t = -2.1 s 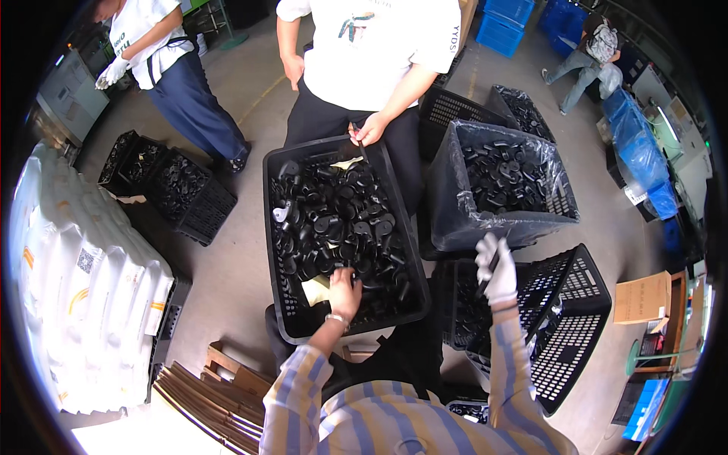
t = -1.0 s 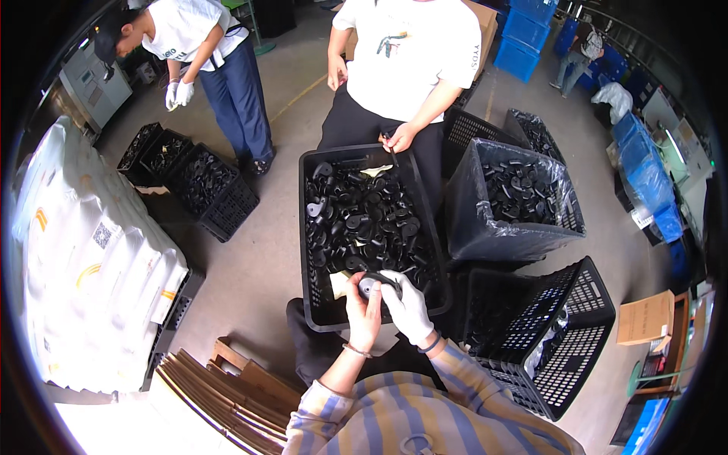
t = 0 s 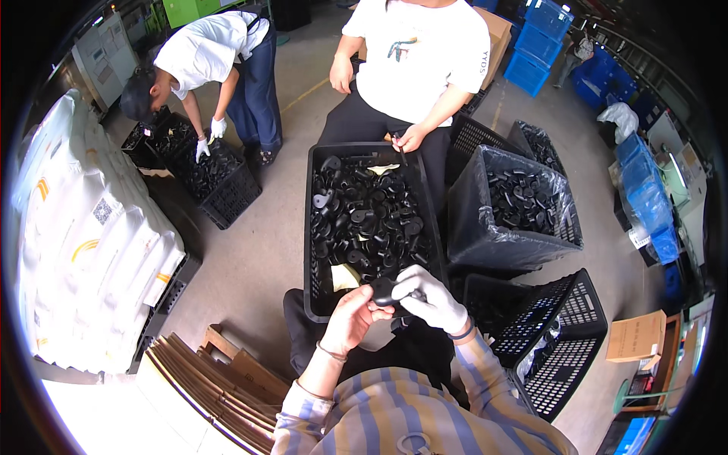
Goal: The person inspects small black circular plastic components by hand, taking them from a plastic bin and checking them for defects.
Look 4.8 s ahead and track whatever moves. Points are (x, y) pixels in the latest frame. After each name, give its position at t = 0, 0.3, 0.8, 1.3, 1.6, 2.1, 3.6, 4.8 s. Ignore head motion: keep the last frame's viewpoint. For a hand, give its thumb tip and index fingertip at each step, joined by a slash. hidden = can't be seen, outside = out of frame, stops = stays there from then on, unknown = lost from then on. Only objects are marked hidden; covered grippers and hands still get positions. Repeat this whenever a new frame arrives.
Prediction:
black round plastic component: (384, 291) (385, 290) (396, 290) (383, 286) (381, 288) (367, 293) (356, 289) (364, 300)
thin trimming knife: (417, 296) (420, 286) (416, 280) (412, 275) hidden hidden (385, 273) (403, 271)
left hand: (371, 296)/(381, 289) (381, 301)/(384, 286) (399, 303)/(396, 296) (364, 272)/(374, 293) (368, 279)/(367, 286) (354, 282)/(371, 283) (334, 292)/(346, 285) (350, 306)/(353, 297)
right hand: (405, 299)/(401, 288) (410, 293)/(403, 283) (406, 262)/(403, 265) (396, 266)/(393, 279) (383, 274)/(384, 288) (374, 282)/(376, 279) (370, 269)/(364, 279) (389, 279)/(381, 278)

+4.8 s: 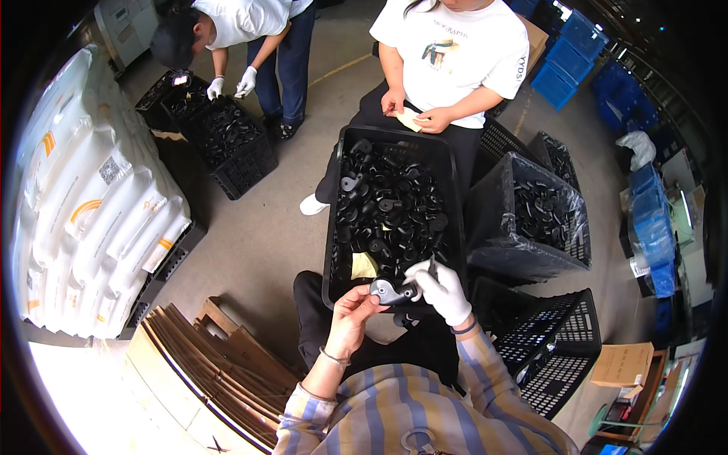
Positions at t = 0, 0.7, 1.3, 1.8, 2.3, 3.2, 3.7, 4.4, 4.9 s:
black round plastic component: hidden hidden (403, 264) (403, 280) (399, 283) (399, 275) (391, 284) (425, 274) (397, 279)
left hand: (374, 297)/(379, 288) (348, 233)/(345, 221) (380, 275)/(397, 265) (392, 294)/(391, 281) (406, 301)/(399, 297) (392, 281)/(391, 268) (367, 266)/(381, 284) (413, 294)/(414, 289) (403, 279)/(394, 267)
right hand: (418, 274)/(409, 272) (550, 241)/(532, 238) (418, 269)/(402, 262) (415, 287)/(410, 265) (410, 256)/(404, 271) (414, 291)/(412, 278) (401, 291)/(409, 284) (414, 276)/(428, 255) (410, 266)/(409, 267)

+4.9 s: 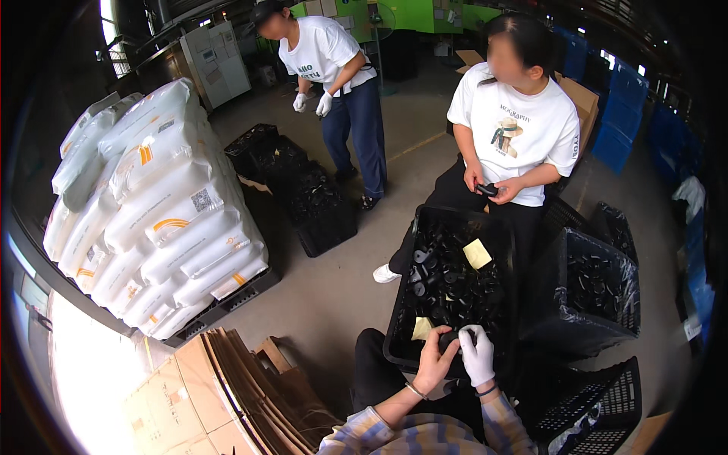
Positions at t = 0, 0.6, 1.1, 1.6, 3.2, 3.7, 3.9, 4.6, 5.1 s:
black round plastic component: hidden hidden hidden hidden hidden (412, 275) (411, 276) (456, 335) (456, 335)
thin trimming knife: hidden (475, 334) (480, 328) (485, 330) hidden (490, 374) (485, 372) (484, 335) (488, 335)
left hand: (456, 341)/(450, 329) (424, 325)/(440, 337) (430, 335)/(443, 343) (428, 336)/(447, 345) (406, 303)/(408, 289) (406, 294)/(412, 290) (409, 295)/(413, 292) (443, 346)/(450, 334) (443, 345)/(448, 334)
right hand: (463, 329)/(462, 331) (462, 329)/(458, 337) (467, 324)/(458, 328) (474, 326)/(462, 328) (540, 336)/(527, 337) (493, 347)/(482, 345) (485, 349)/(473, 348) (467, 337)/(465, 319) (469, 342)/(467, 328)

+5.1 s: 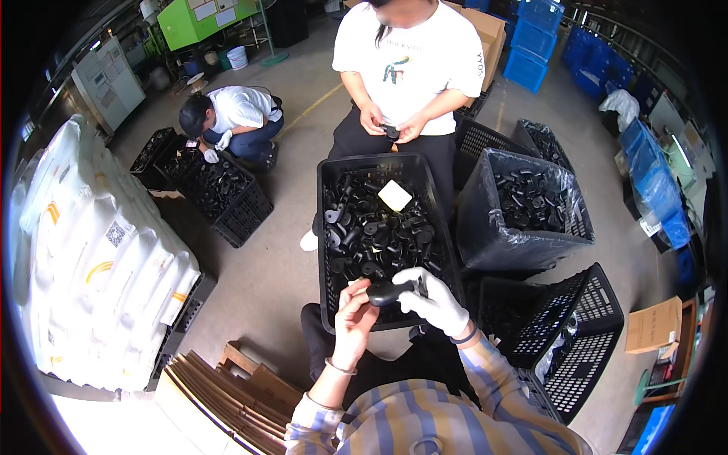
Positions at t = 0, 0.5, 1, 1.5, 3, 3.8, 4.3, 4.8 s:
black round plastic component: (387, 293) (384, 300) (396, 300) (394, 295) (363, 301) (361, 302) (360, 308) (361, 311)
thin trimming knife: (422, 284) (418, 294) hidden hidden (388, 287) (388, 303) (383, 304) (379, 307)
left hand: (377, 307)/(379, 295) (381, 313)/(379, 297) (392, 312)/(378, 303) (386, 313)/(384, 304) (376, 319)/(350, 294) (348, 309)/(353, 297) (363, 314)/(360, 301) (365, 318)/(360, 304)
right hand: (403, 297)/(396, 282) (406, 301)/(400, 290) (396, 279)/(399, 261) (392, 291)/(389, 266) (377, 305)/(375, 290) (401, 307)/(403, 295) (398, 307)/(397, 292) (397, 312)/(389, 294)

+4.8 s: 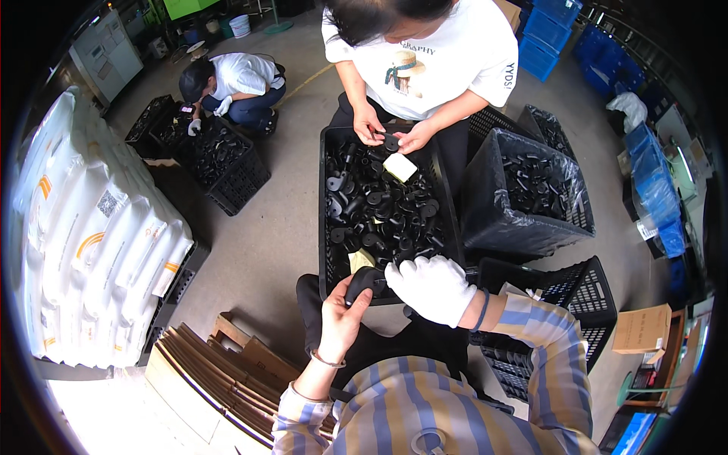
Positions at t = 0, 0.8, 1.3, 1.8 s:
black round plastic component: (365, 283) (364, 285) (365, 281) (351, 270)
thin trimming knife: (384, 280) (383, 283) (381, 279) (393, 268)
left hand: (369, 290)/(364, 276) (371, 293)/(358, 272) (367, 288)/(355, 264) (345, 277)/(349, 268)
right hand: (404, 285)/(396, 267) (396, 282)/(399, 285) (384, 274)/(392, 291) (404, 250)/(392, 271)

